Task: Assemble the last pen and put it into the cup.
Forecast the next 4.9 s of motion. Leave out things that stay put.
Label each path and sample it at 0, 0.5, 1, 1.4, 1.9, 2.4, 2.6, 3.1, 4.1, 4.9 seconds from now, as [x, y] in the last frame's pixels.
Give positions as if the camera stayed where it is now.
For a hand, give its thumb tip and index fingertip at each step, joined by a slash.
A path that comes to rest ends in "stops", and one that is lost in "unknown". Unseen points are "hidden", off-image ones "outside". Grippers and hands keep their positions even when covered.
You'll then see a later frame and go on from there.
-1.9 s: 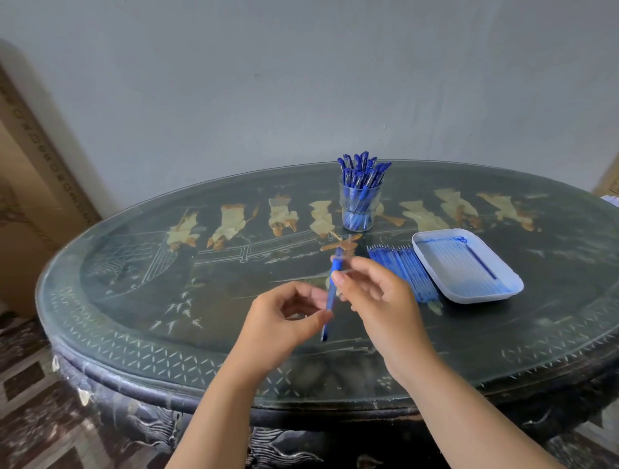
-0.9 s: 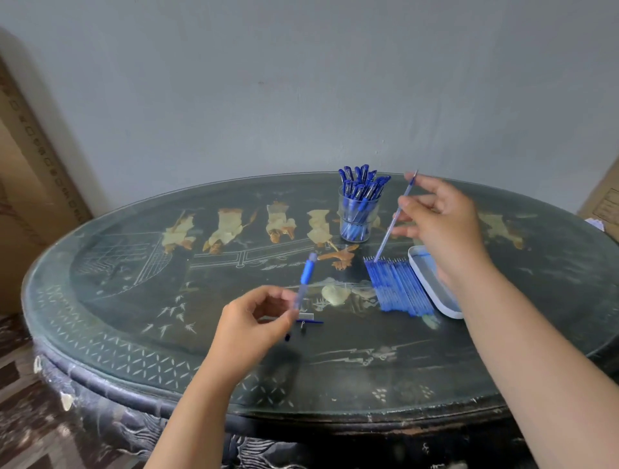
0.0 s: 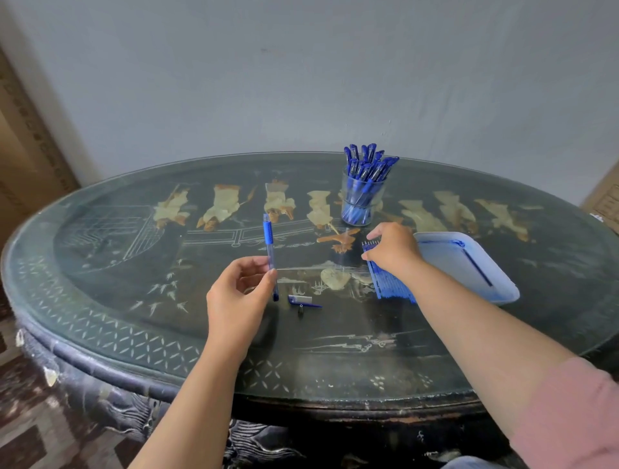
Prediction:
clear pen barrel with blue grip: [272, 257] [273, 259] [271, 259] [273, 258] [278, 261] [282, 261] [286, 264] [292, 265] [286, 263] [284, 261]
dark blue ink refill: [477, 267] [477, 267] [477, 267] [472, 264] [466, 260] [398, 230] [351, 229] [333, 183] [297, 204] [285, 255]
small metal pen tip cone: [300, 310] [300, 310] [300, 310] [300, 310] [300, 310] [300, 310] [300, 310] [300, 310] [300, 310] [299, 264]
left hand: [274, 274]/[271, 263] [274, 276]/[270, 264] [273, 276]/[270, 265] [275, 276]/[271, 266] [279, 279]/[277, 268] [282, 281]/[279, 268] [285, 285]/[285, 272] [288, 287]/[289, 275] [286, 285]/[285, 272] [282, 283]/[281, 269]
right hand: [367, 257]/[369, 239] [366, 255]/[368, 239] [370, 242]/[372, 235] [482, 272]/[475, 264] [484, 273]/[476, 260] [398, 244]/[394, 229] [350, 231]/[346, 215] [328, 191]/[331, 178] [293, 224]/[292, 216] [304, 277]/[304, 278]

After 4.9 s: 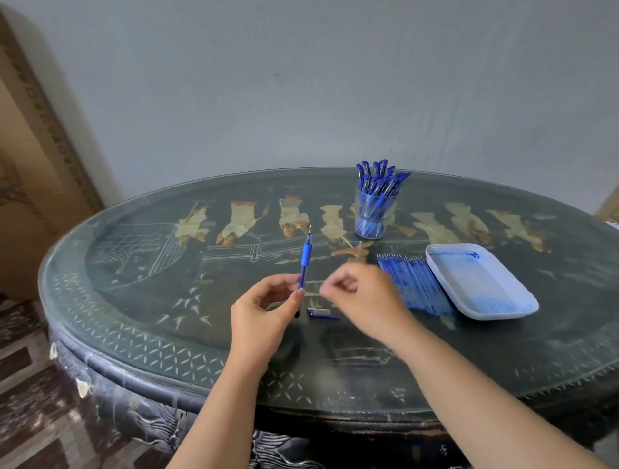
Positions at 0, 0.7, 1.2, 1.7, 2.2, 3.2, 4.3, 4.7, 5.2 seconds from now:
small metal pen tip cone: [319, 278] [317, 235] [316, 237] [313, 237] [313, 236] [316, 237] [313, 238] hidden hidden
clear and blue pen cap: [322, 314] [322, 314] [322, 314] [322, 314] [322, 314] [322, 314] [314, 220] [314, 225] [309, 240]
right hand: [323, 291]/[322, 292] [316, 237]/[313, 234] [304, 238]/[312, 241] [312, 228]/[307, 226] [306, 229]/[314, 232] [307, 241]/[313, 251] [309, 220]/[303, 216] [310, 224]/[305, 221] [304, 244]/[301, 241]

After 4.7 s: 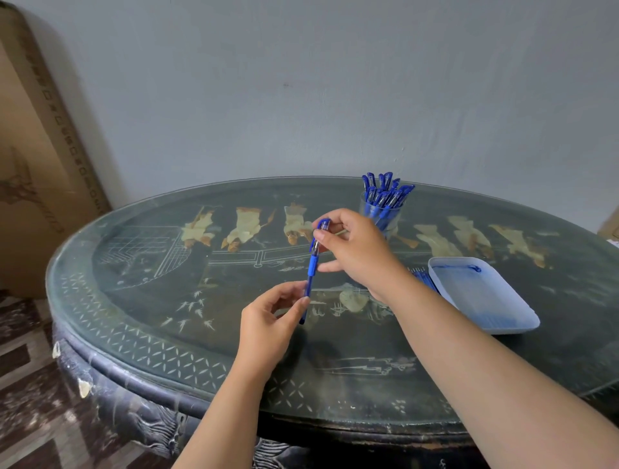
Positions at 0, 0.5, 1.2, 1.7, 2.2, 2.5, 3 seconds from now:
clear pen barrel with blue grip: [309, 283] [309, 286] [313, 283] [404, 193] [391, 176] [383, 188] [379, 209]
clear and blue pen cap: [320, 234] [314, 249] [322, 250] [427, 155] [403, 143] [391, 160] [383, 181]
left hand: [307, 305]/[309, 288] [304, 306]/[307, 291] [306, 304]/[311, 292] [289, 269]/[293, 265] [287, 272]/[293, 268] stops
right hand: [316, 233]/[312, 230] [310, 252]/[307, 249] [313, 266]/[313, 251] [414, 173]/[431, 144] [396, 151]/[407, 138] [392, 162]/[390, 161] [383, 180]/[386, 190]

